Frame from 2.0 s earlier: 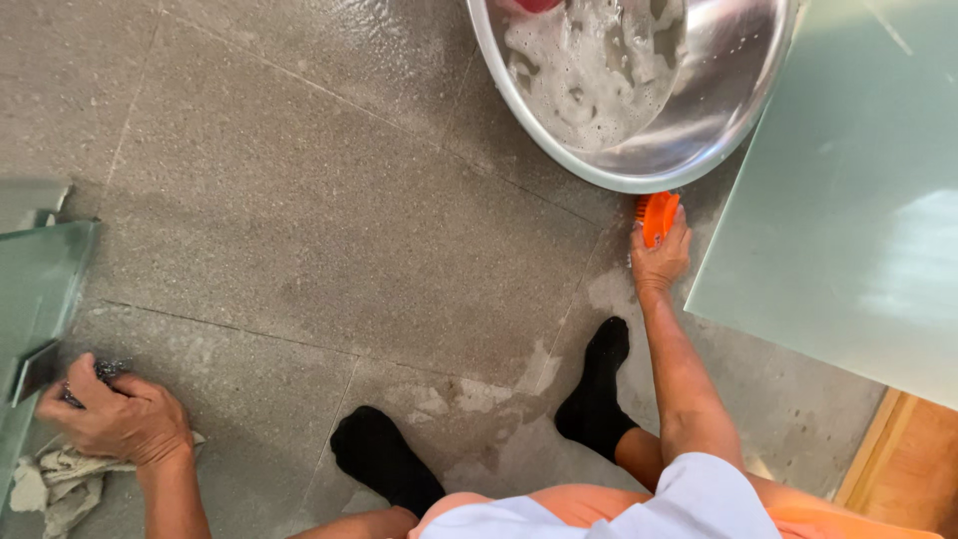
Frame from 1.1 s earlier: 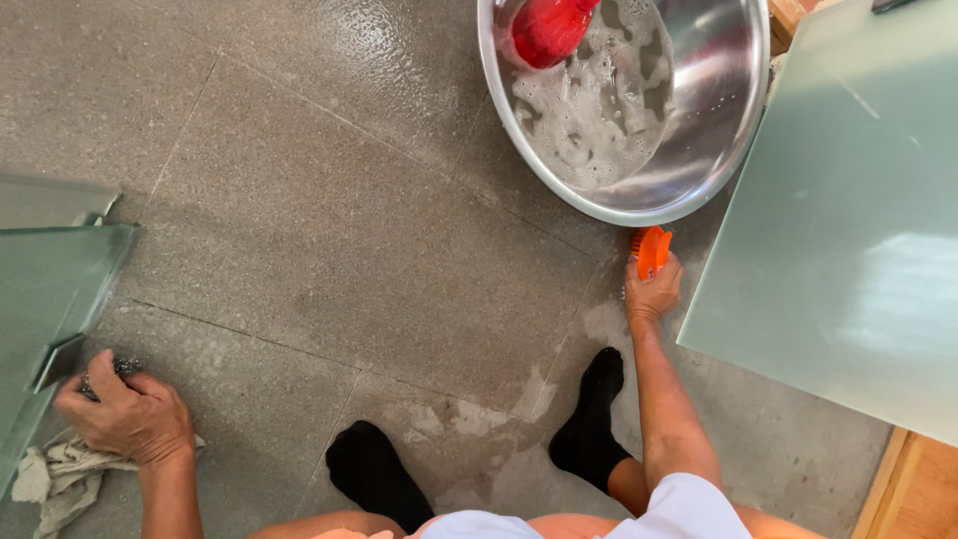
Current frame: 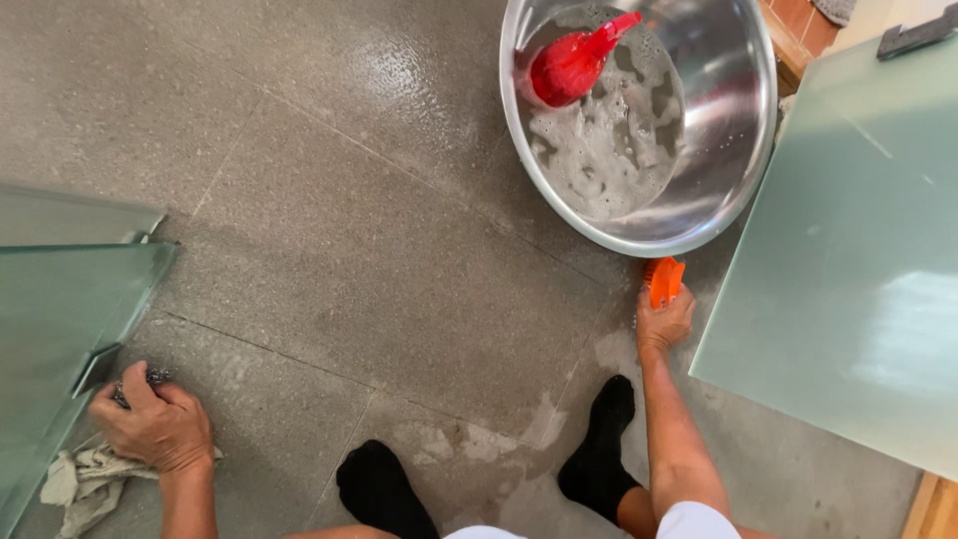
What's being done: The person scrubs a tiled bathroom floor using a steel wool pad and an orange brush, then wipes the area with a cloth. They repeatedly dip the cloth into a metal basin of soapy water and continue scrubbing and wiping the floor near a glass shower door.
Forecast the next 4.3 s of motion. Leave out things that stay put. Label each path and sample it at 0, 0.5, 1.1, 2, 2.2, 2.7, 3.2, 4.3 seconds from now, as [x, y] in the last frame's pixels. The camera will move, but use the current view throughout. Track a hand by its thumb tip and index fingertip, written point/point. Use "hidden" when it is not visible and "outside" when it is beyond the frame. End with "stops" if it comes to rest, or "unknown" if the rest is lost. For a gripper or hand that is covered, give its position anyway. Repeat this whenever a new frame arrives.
orange scrub brush: [665, 280] [667, 280] [654, 276] [479, 214] [556, 265] [456, 216] [505, 266] hidden
right hand: [644, 285]/[678, 280] [646, 286]/[680, 283] [627, 285]/[662, 272] [493, 253]/[505, 215] [549, 279]/[554, 245] [463, 248]/[466, 212] [515, 281]/[523, 237] unknown

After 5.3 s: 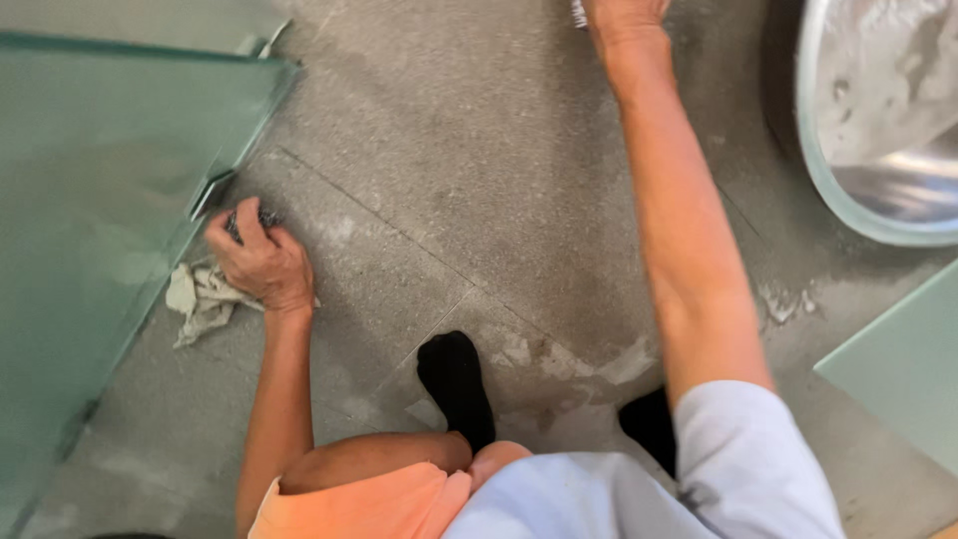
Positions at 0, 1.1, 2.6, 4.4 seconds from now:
orange scrub brush: [581, 10] [746, 200] [352, 216] [322, 417]
steel wool pad: [254, 222] [250, 220] outside outside
gray cleaning cloth: [204, 296] hidden [178, 325] [475, 257]
left hand: [256, 231]/[246, 205] [260, 235]/[260, 211] [294, 278]/[240, 250] [356, 408]/[272, 420]
right hand: outside/[580, 10] [727, 223]/[772, 204] [365, 241]/[342, 193] [461, 241]/[433, 231]

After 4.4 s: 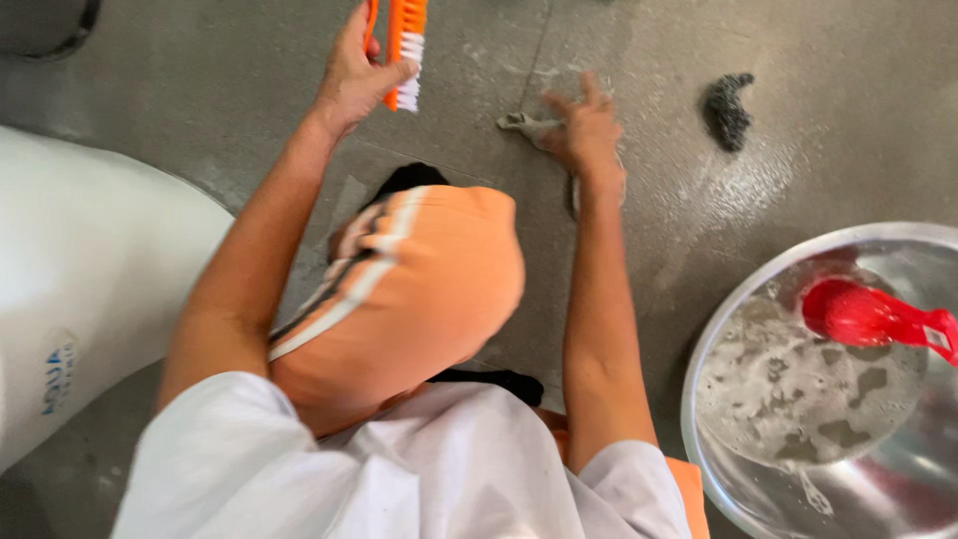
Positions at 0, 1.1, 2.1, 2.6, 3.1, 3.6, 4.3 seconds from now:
orange scrub brush: [400, 45] outside outside outside [176, 5] outside outside
gray cleaning cloth: [551, 136] [656, 135] [632, 134] [620, 129] [617, 125] [640, 130] [646, 129]
left hand: [417, 68]/[386, 4] outside outside unknown
right hand: [566, 114]/[563, 95] [653, 147]/[676, 127] [636, 129]/[666, 117] [618, 126]/[656, 113] [611, 116]/[649, 104] [641, 139]/[670, 125] [651, 142]/[676, 125]

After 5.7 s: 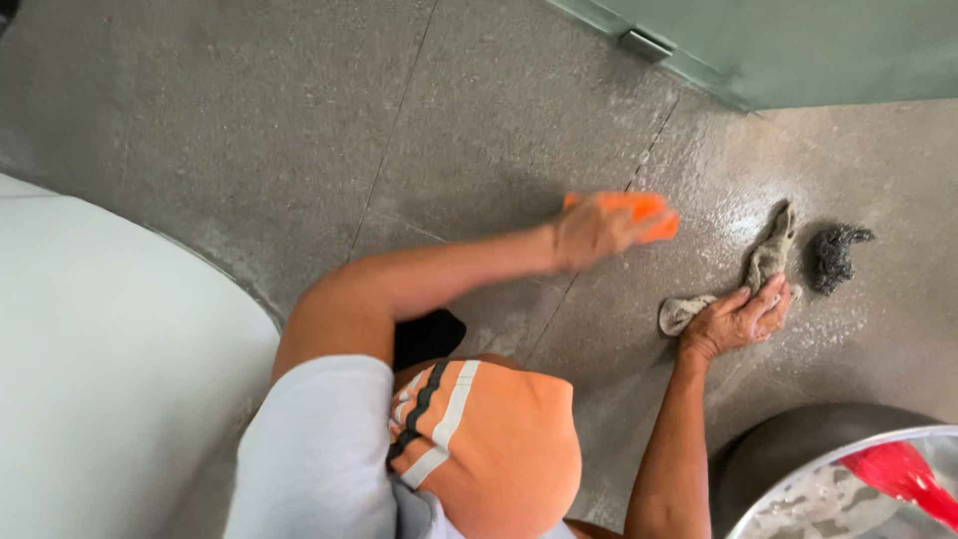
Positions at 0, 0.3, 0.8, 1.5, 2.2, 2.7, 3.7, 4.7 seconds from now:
orange scrub brush: [626, 216] [584, 171] [423, 84] [436, 77] [404, 109] stops
gray cleaning cloth: [753, 274] [748, 270] [641, 227] [744, 259] [817, 370] outside outside [955, 431]
left hand: [650, 208]/[689, 197] [598, 193]/[615, 140] [435, 101]/[412, 46] [439, 90]/[421, 38] [809, 176]/[839, 120] outside outside outside
right hand: [746, 279]/[780, 264] [747, 275]/[785, 264] [658, 254]/[673, 229] [707, 291]/[740, 262] [838, 379]/[835, 374] outside outside outside

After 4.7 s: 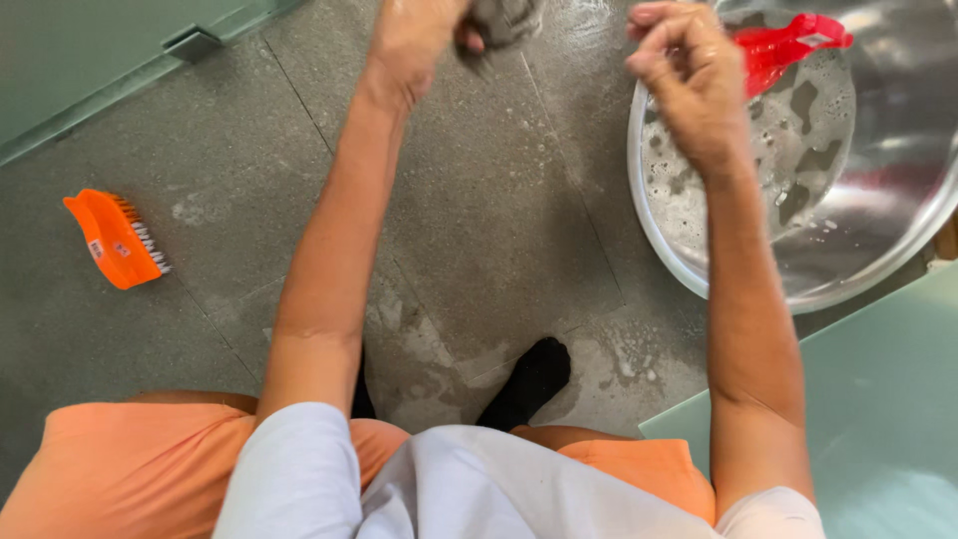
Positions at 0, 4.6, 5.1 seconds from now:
right hand: [625, 65]/[639, 41] outside outside

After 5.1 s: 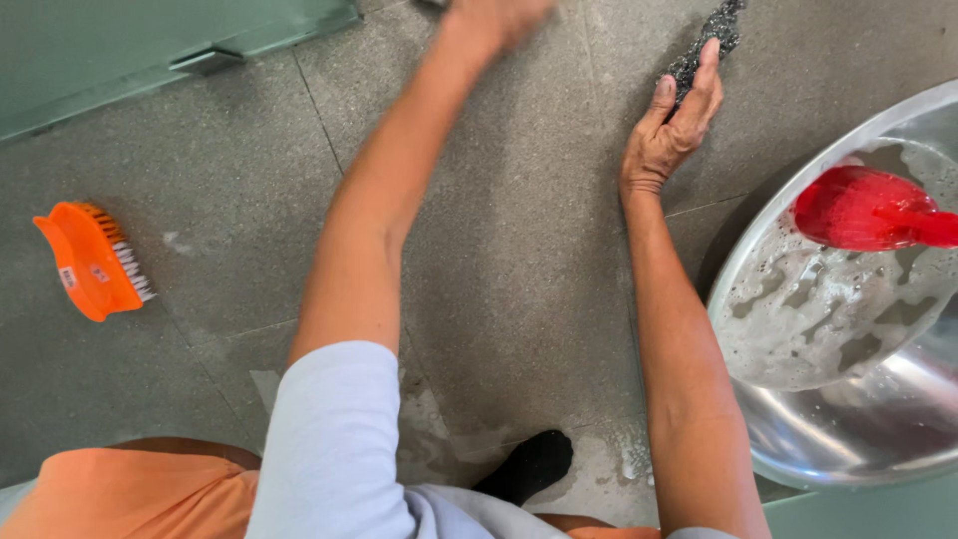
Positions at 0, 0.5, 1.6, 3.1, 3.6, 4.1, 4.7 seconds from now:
steel wool pad: [704, 52] [696, 48] [686, 51] [690, 54] [685, 47] [681, 45] [292, 90]
gray cleaning cloth: hidden [521, 33] [326, 248] hidden hidden hidden [182, 166]
right hand: [667, 77]/[714, 47] [669, 77]/[713, 45] [664, 81]/[703, 47] [660, 77]/[698, 47] [651, 81]/[689, 48] [649, 77]/[685, 44] [340, 106]/[279, 82]

